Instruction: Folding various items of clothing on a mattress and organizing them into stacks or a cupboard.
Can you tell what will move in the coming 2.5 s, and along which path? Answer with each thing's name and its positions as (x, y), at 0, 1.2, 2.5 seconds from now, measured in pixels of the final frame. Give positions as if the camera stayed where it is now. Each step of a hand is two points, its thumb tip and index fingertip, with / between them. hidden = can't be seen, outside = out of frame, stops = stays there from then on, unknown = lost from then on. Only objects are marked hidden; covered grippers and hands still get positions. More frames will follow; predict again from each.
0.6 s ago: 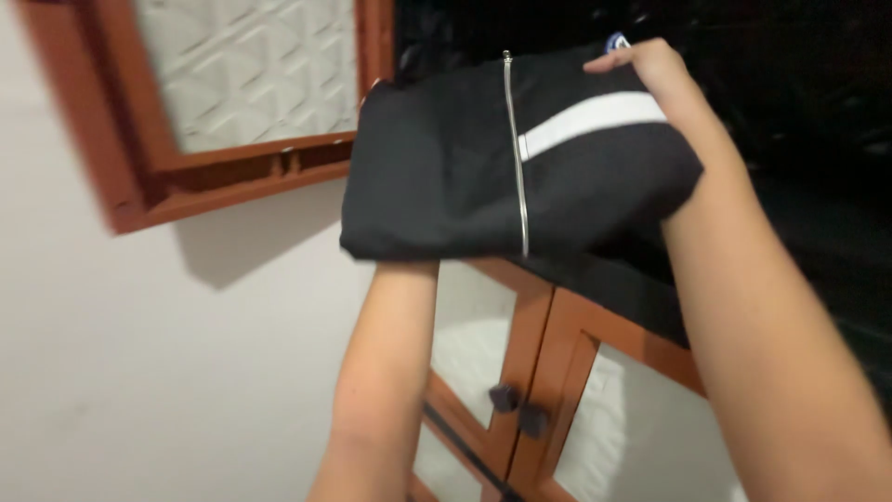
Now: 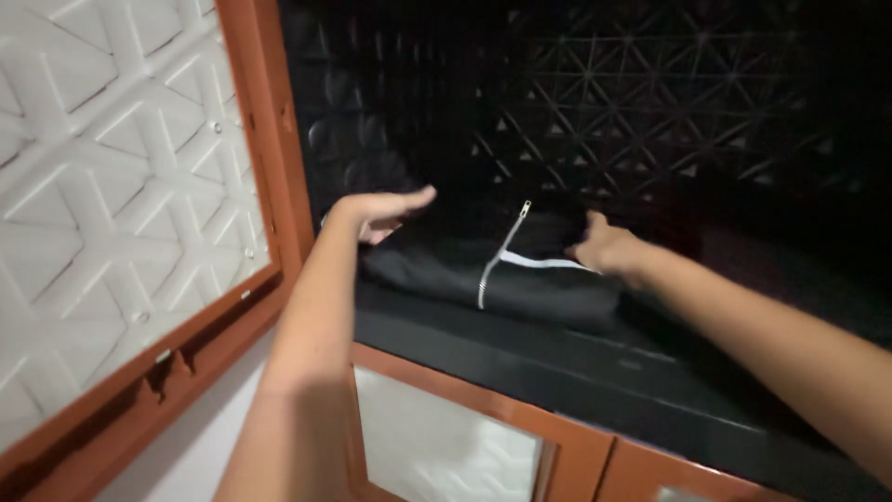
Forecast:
left hand: (428, 185)/(418, 203) (500, 238)/(489, 230) outside
right hand: (568, 248)/(597, 205) (518, 257)/(517, 241) outside

